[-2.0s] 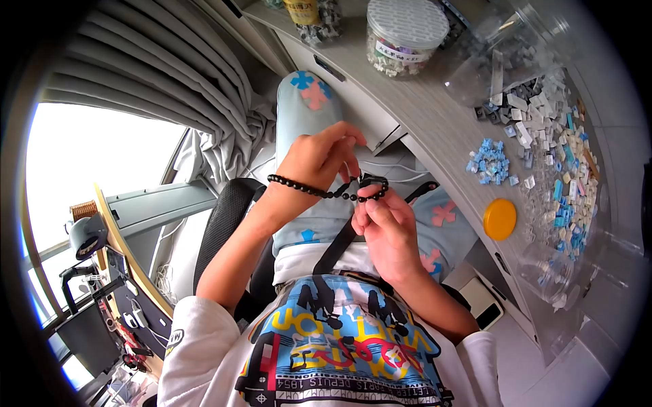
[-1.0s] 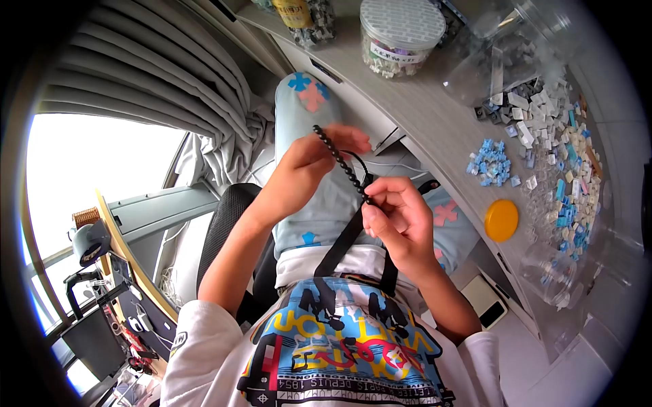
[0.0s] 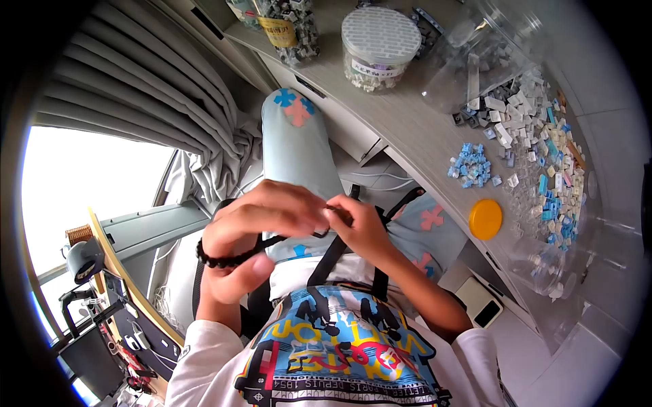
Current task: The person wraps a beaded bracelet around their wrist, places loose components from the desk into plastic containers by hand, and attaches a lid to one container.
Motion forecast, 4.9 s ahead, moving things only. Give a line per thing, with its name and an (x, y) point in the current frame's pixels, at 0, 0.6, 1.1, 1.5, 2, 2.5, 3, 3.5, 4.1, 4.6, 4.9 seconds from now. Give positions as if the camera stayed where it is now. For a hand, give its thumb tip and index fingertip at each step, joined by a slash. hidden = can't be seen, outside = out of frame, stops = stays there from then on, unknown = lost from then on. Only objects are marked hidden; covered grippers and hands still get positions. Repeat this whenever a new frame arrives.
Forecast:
left hand: (258, 284)/(303, 244) (247, 248)/(279, 173) (247, 217)/(304, 132) (333, 206)/(336, 227) (315, 222)/(339, 145) (304, 180)/(341, 145) (302, 225)/(340, 176) (295, 169)/(322, 188) (280, 166)/(305, 123) (336, 211)/(349, 202) (274, 186)/(306, 171)
right hand: (327, 215)/(328, 211) (344, 217)/(345, 206) (341, 230)/(339, 212) (360, 220)/(366, 206) (368, 204)/(361, 194) (370, 202)/(366, 192) (402, 197)/(396, 161) (427, 211)/(423, 226) (371, 226)/(355, 249) (396, 209)/(389, 217) (370, 227)/(367, 230)

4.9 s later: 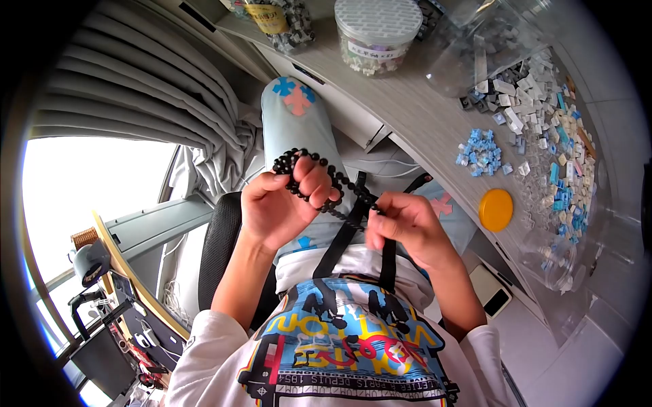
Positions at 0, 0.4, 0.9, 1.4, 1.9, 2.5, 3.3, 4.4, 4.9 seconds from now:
left hand: (270, 180)/(303, 163) (269, 151)/(310, 105) (356, 193)/(363, 185) (326, 191)/(372, 178) (335, 169)/(362, 147) (264, 195)/(342, 151) (283, 104)/(302, 115) (408, 196)/(398, 197) (228, 53)/(197, 51)
right hand: (374, 220)/(372, 223) (369, 231)/(363, 221) (388, 224)/(381, 209) (387, 191)/(387, 177) (391, 208)/(394, 199) (333, 251)/(331, 226) (343, 234)/(352, 218) (378, 207)/(361, 199) (391, 202)/(374, 207)

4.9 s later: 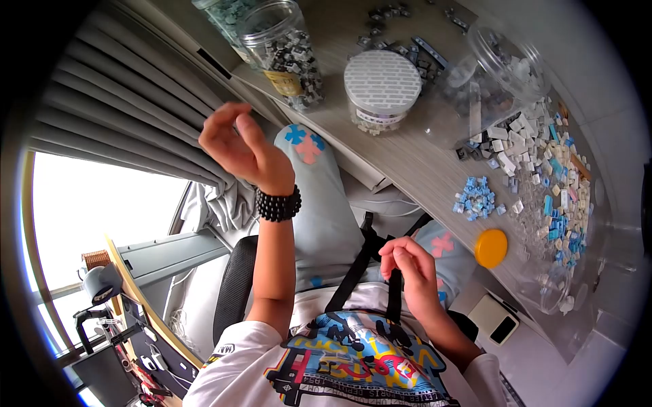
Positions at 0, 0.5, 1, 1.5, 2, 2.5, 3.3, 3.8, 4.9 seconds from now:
clear jar of grey switches with yellow label: (285, 59) (286, 50) (284, 46) (279, 168) (413, 270) (418, 267) (405, 262) (391, 243) (392, 240)
yellow round lid: (491, 248) (491, 248) (491, 248) (498, 245) (454, 289) (463, 284) (471, 290) (464, 271) (471, 263)
left hand: (250, 115)/(221, 110) (321, 76)/(279, 62) (323, 78)/(276, 62) (336, 186)/(299, 156) (396, 286)/(396, 232) (400, 278)/(414, 235) (400, 275)/(405, 231) (382, 236)/(380, 205) (382, 238)/(379, 198)
right hand: (395, 249)/(380, 254) (443, 255)/(446, 245) (469, 252)/(474, 241) (487, 251)/(505, 236) (431, 314)/(467, 280) (441, 292)/(472, 261) (437, 290)/(474, 254) (417, 298)/(462, 250) (426, 301)/(459, 223)

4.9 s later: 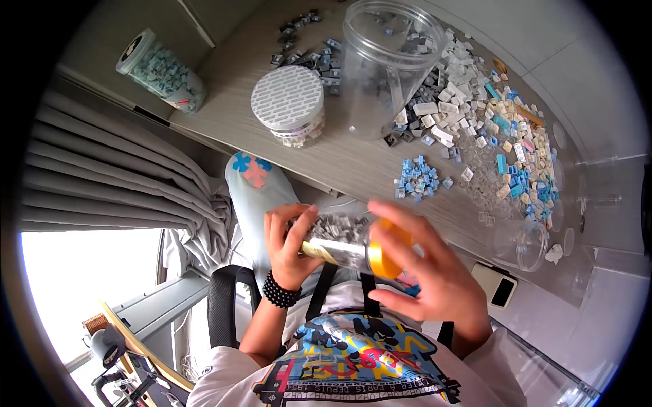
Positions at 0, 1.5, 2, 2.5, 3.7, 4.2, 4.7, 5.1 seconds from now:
clear jar of grey switches with yellow label: (338, 241) (192, 147) (213, 71) stops
yellow round lid: (386, 250) (159, 122) (182, 41) stops
clear jar of teal switches: (164, 74) (164, 74) (164, 74) (151, 72) (369, 258) (364, 280) (369, 237) (358, 234)
translucent lid with dark sticker: (135, 51) (135, 51) (135, 51) (129, 57) (405, 263) (407, 281) (486, 202) (447, 179)
left hand: (333, 241)/(314, 206) (230, 150)/(198, 157) (240, 81)/(190, 83) (175, 65)/(131, 84) (363, 273)/(381, 233) (350, 305)/(388, 264) (362, 269)/(368, 217) (359, 255)/(342, 212)
right hand: (374, 293)/(379, 212) (313, 309)/(309, 262) (348, 290)/(344, 268) (370, 268)/(366, 257) (403, 279)/(383, 264) (394, 299)/(390, 303) (468, 221)/(501, 185) (451, 206)/(449, 157)

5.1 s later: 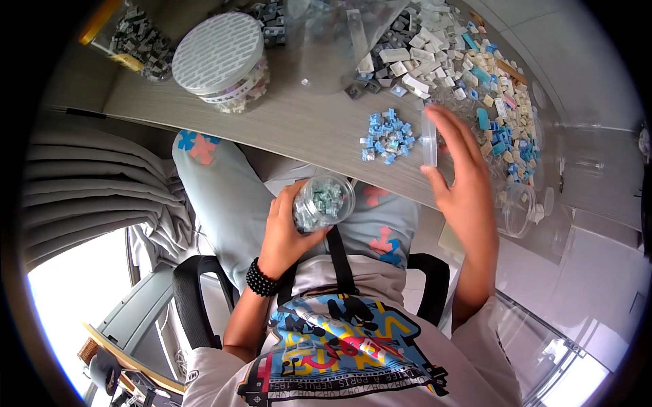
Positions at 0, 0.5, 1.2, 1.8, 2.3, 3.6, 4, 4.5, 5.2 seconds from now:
clear jar of teal switches: (323, 202) (329, 190) (331, 195) (315, 204) (326, 215) (359, 209) (368, 221) (371, 219) (363, 222)
translucent lid with dark sticker: (429, 137) (409, 130) (445, 173) (437, 172) stops
bunch of blue switches: (387, 135) (387, 135) (387, 135) (382, 131) (379, 128) (416, 176) (440, 199) (410, 218) (378, 218)
left hand: (326, 227)/(302, 181) (331, 213)/(306, 166) (335, 217)/(314, 171) (326, 229)/(296, 183) (342, 251)/(311, 192) (364, 239)/(339, 176) (359, 257)/(349, 188) (359, 259)/(342, 188) (364, 246)/(342, 187)
right hand: (431, 167)/(430, 111) (420, 163)/(406, 100) (430, 191)/(467, 155) (359, 132)/(374, 109) (359, 116)/(374, 119) (404, 111)/(382, 158) (441, 148)/(409, 188) (412, 181)/(408, 193) (337, 247)/(358, 210)

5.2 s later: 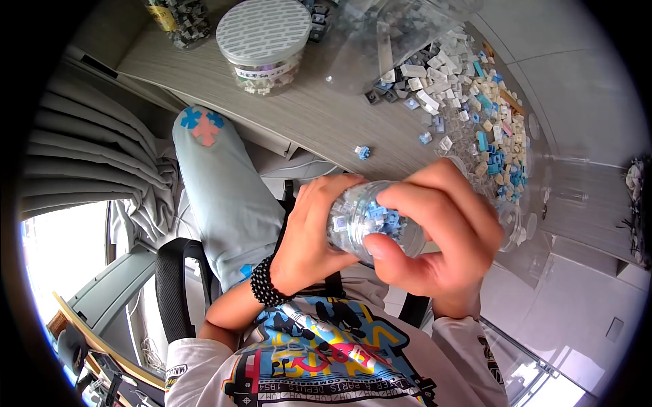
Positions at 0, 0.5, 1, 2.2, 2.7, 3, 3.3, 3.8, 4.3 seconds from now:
clear jar of teal switches: (369, 219) (374, 225) (329, 231) (319, 201) (323, 207) (314, 224) (316, 231) (341, 221) (349, 224)
translucent lid with dark sticker: (450, 176) (450, 176) (450, 176) (450, 176) (450, 176) (454, 175) (450, 181) (480, 239) (428, 220)
bunch of blue switches: (380, 218) (378, 224) (330, 228) (319, 200) (323, 205) (311, 221) (312, 229) (331, 217) (340, 226)
left hand: (365, 242)/(357, 181) (363, 243)/(358, 183) (337, 244)/(318, 194) (332, 218)/(305, 172) (333, 221)/(311, 175) (340, 246)/(310, 180) (349, 240)/(324, 188) (355, 237)/(346, 194) (356, 242)/(354, 193)
right hand: (365, 228)/(387, 196) (461, 342)/(388, 206) (435, 168)/(442, 154) (338, 216)/(340, 182) (390, 204)/(398, 172) (434, 198)/(461, 180) (425, 211)/(434, 206) (425, 244)/(424, 237) (405, 215)/(407, 184)

